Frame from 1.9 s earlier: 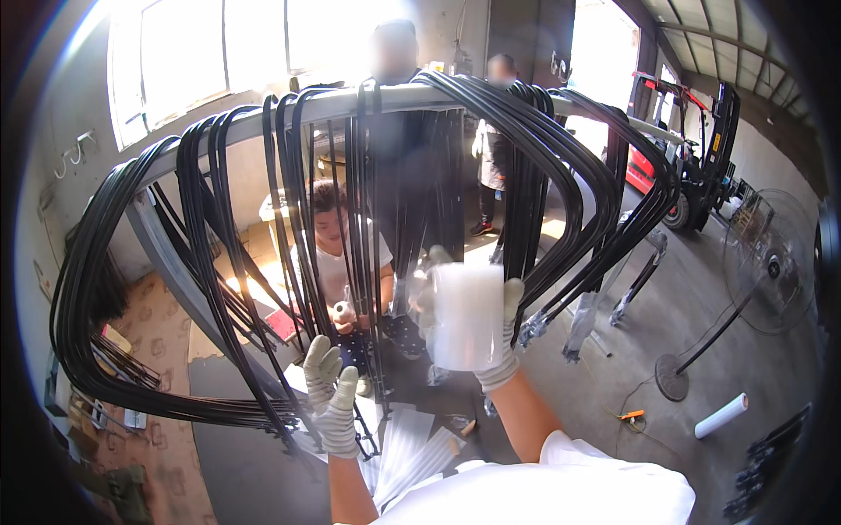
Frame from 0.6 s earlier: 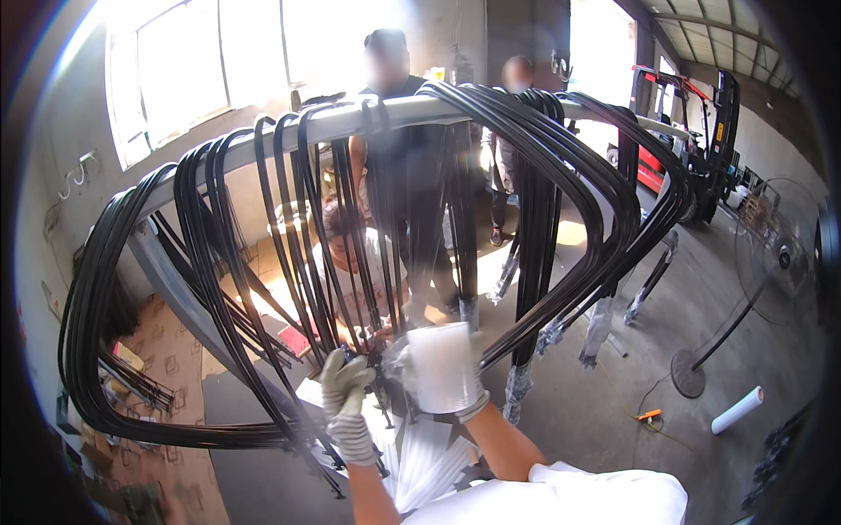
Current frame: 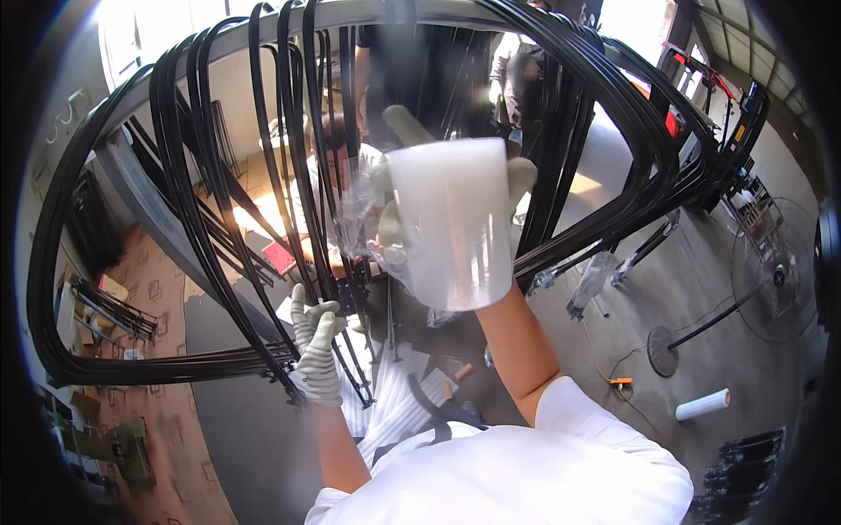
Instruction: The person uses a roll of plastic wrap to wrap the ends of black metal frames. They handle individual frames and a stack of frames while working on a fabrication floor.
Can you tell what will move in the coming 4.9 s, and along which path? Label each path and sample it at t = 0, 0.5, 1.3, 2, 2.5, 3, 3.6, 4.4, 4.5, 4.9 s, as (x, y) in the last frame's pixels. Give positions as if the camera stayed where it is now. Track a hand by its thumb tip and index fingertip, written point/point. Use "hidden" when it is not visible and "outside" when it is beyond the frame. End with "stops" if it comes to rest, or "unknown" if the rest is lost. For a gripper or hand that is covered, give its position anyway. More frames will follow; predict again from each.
roll of clear plastic wrap: (451, 223) (409, 209) (454, 300) (431, 285) (418, 311) (439, 350) (440, 362) (438, 374) (437, 369) (390, 302)
left hand: (327, 313)/(301, 289) (352, 307)/(321, 281) (372, 305)/(327, 269) (363, 270)/(362, 275) (358, 285)/(343, 246) (317, 335)/(319, 331) (334, 335)/(333, 324) (332, 352)/(331, 342) (332, 350)/(330, 339) (339, 358)/(338, 346)
right hand: (503, 140)/(390, 117) (467, 152)/(393, 153) (494, 255)/(415, 248) (473, 235)/(424, 221) (449, 236)/(380, 240) (469, 304)/(411, 307) (470, 313)/(408, 314) (467, 327)/(404, 321) (467, 324)/(404, 303) (413, 251)/(375, 239)

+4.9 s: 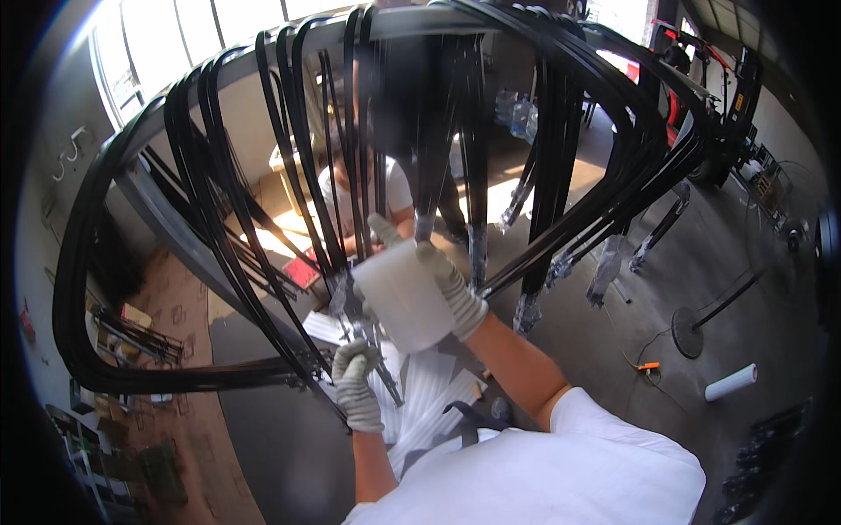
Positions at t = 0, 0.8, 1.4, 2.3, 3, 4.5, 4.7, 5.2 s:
roll of clear plastic wrap: (403, 298) (419, 317) (455, 370) (613, 332) (573, 388) (681, 355) (695, 348) (695, 223)
bundle of black metal frames: (677, 94) (677, 94) (677, 94) (677, 94) (677, 94) (677, 94) (677, 94) (673, 126)
left hand: (360, 359)/(358, 347) (372, 349)/(363, 338) (384, 355)/(379, 336) (534, 356)/(535, 343) (506, 364)/(509, 357) (658, 314)/(655, 309) (659, 277)/(653, 258) (640, 141)/(610, 130)
right hand: (419, 247)/(383, 241) (446, 276)/(396, 245) (460, 327)/(410, 329) (646, 307)/(593, 302) (587, 345)/(557, 365) (705, 344)/(676, 336) (715, 339)/(690, 328) (712, 223)/(691, 214)

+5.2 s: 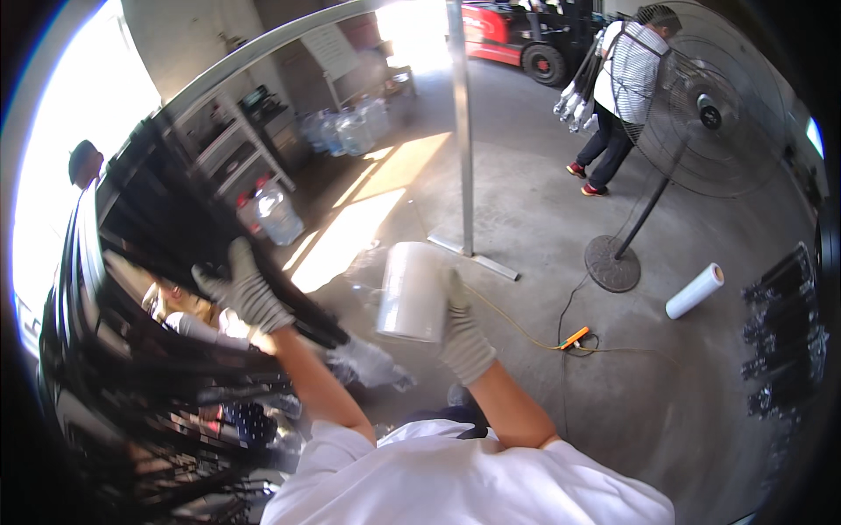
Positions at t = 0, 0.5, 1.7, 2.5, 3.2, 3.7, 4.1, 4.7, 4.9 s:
roll of clear plastic wrap: (413, 291) (352, 202) (491, 42) (517, 20) (472, 11) (447, 19) (430, 26) (410, 70) (410, 70)
bundle of black metal frames: (191, 236) (272, 101) outside outside outside outside outside (425, 25) (424, 44)
left hand: (237, 243)/(201, 265) (257, 136)/(265, 117) (462, 14)/(466, 5) outside outside outside (416, 5)/(407, 4) (430, 27)/(421, 25) (438, 40)/(431, 39)
right hand: (452, 271)/(410, 266) (371, 181)/(337, 187) (505, 34)/(480, 36) (539, 13)/(516, 3) (486, 9)/(466, 5) unknown

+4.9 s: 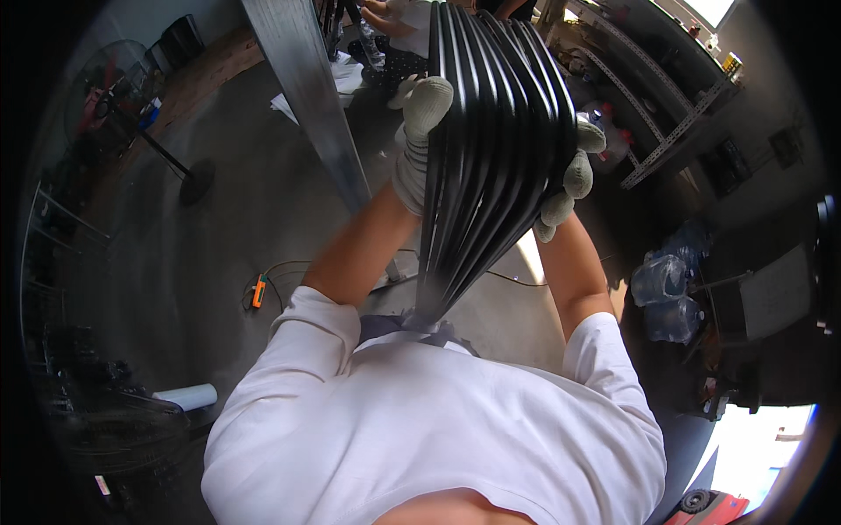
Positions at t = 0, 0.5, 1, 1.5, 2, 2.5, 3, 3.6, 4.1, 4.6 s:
roll of clear plastic wrap: (546, 178) (504, 143) (447, 235) (417, 246) (445, 274) (471, 299) (531, 223) (540, 191) (546, 228) (546, 226)
bundle of black metal frames: (493, 112) (531, 242) (452, 305) (406, 297) (410, 275) (399, 255) (428, 242) (426, 255) (426, 255) (416, 259)
left hand: (459, 127)/(491, 118) (429, 248)/(450, 238) (388, 306)/(386, 307) (361, 292)/(359, 290) (421, 301)/(393, 251) (387, 273)/(368, 250) (447, 233)/(443, 225) (519, 223)/(502, 208) (500, 227)/(495, 224) (437, 258)/(437, 260)
right hand: (553, 103)/(536, 97) (535, 117)/(544, 74) (435, 253)/(458, 200) (408, 260)/(427, 230) (433, 245)/(423, 235) (453, 294)/(460, 272) (537, 206)/(508, 203) (564, 165)/(523, 177) (565, 201)/(521, 216) (565, 200)/(519, 213)

